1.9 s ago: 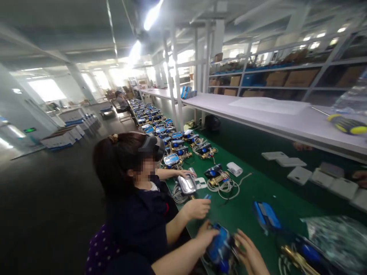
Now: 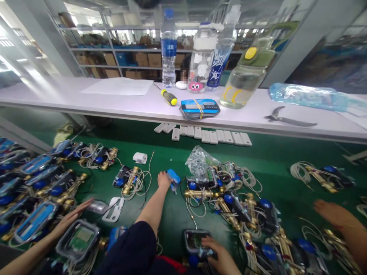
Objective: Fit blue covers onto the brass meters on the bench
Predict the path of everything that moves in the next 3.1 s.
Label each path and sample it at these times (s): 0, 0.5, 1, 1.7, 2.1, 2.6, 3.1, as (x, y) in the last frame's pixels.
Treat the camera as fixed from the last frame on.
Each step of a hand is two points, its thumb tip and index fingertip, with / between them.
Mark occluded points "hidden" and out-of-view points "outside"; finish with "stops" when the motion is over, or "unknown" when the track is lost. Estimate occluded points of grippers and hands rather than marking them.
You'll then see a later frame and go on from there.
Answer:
blue meter cover: (174, 177) (182, 184) (234, 250) outside (209, 274) (224, 249) outside
brass meter with black housing: (199, 246) (206, 255) (206, 255) (206, 255) (206, 255) (206, 255) hidden
left hand: (172, 179)/(166, 172) (173, 185)/(176, 179) outside outside outside outside outside
right hand: (213, 263)/(199, 245) (212, 246)/(207, 223) (233, 271)/(225, 268) outside outside/(236, 274) (238, 255)/(236, 254) outside/(195, 257)

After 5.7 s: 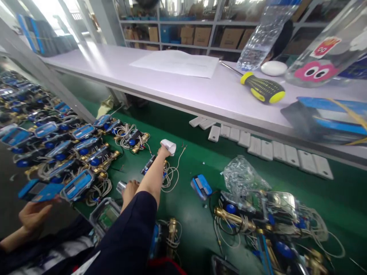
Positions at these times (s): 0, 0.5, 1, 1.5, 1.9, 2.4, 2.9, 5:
blue meter cover: hidden hidden (255, 221) (264, 236) outside outside outside (291, 271)
white roll of labels: hidden (171, 147) (203, 158) (235, 254) outside outside outside (207, 219)
silver label strip: (122, 187) (122, 187) (122, 187) (122, 187) (122, 187) (122, 187) (122, 187) (142, 195)

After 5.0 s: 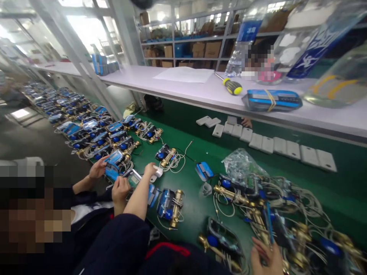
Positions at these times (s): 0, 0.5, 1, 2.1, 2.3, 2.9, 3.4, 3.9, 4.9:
blue meter cover: (270, 223) (218, 187) (216, 212) (186, 206) (194, 202) (192, 196) (194, 163) (234, 197) (258, 231)
silver label strip: (157, 172) (210, 227) (203, 260) outside outside (188, 267) (149, 265) (203, 246) (224, 269)
small curled silver label piece: hidden hidden hidden hidden hidden (201, 240) (183, 176) stops
left hand: (161, 161)/(160, 161) (205, 221)/(202, 222) (197, 242)/(191, 238) (186, 252)/(189, 253) (188, 249)/(187, 258) (183, 230)/(178, 242) (142, 228)/(148, 232) (184, 240)/(185, 240) (236, 273)/(232, 255)
right hand: (253, 245)/(268, 236) (206, 232)/(219, 210) (214, 258)/(216, 223) (192, 253)/(192, 217) (195, 252)/(196, 216) (192, 241)/(198, 209) (177, 180)/(189, 168) (218, 246)/(232, 210) outside/(255, 260)

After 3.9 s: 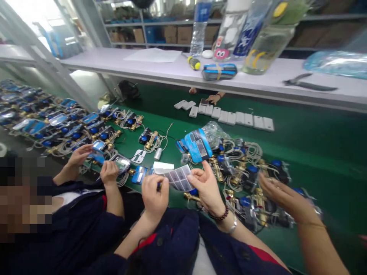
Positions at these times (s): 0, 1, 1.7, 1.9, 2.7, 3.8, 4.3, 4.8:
blue meter cover: (198, 146) (211, 159) (210, 161) (214, 164) (232, 171) (219, 177) (215, 175) (247, 185)
silver label strip: (178, 179) (189, 183) (193, 187) (200, 184) (219, 188) hidden hidden hidden
left hand: (165, 180)/(166, 182) (200, 187)/(199, 182) (197, 185)/(195, 191) (194, 182)/(190, 189) (218, 179)/(209, 181) (203, 174)/(200, 163) (198, 177)/(192, 165) (220, 188)/(209, 163)
right hand: (188, 176)/(199, 158) (207, 193)/(210, 176) (207, 192)/(212, 174) (215, 192)/(219, 176) (232, 196)/(234, 184) (231, 202)/(232, 186) (223, 193)/(224, 177) (275, 179)/(254, 161)

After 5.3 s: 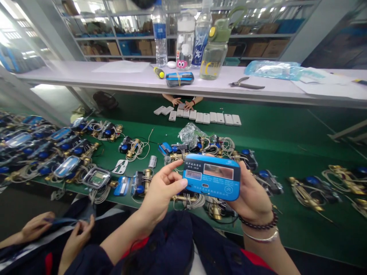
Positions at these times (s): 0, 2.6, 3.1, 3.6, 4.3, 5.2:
blue meter cover: (212, 177) hidden (206, 172) (213, 189) (188, 188) (188, 188)
brass meter with black housing: (188, 199) (188, 199) (189, 188) (190, 180) stops
left hand: (188, 180)/(182, 162) (173, 186)/(169, 181) unknown

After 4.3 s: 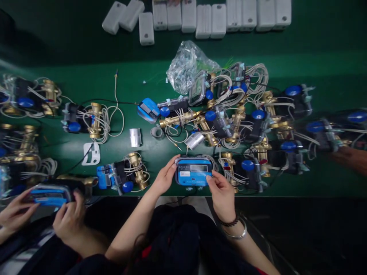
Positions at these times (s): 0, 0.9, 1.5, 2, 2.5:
left hand: (175, 165)/(179, 157) (178, 161)/(179, 157) (178, 161)/(179, 157) (187, 181)/(184, 156) (187, 180)/(183, 155)
right hand: (207, 177)/(208, 173) (206, 176)/(209, 166) (206, 175)/(205, 171) (203, 175)/(210, 157) (203, 173)/(204, 157)

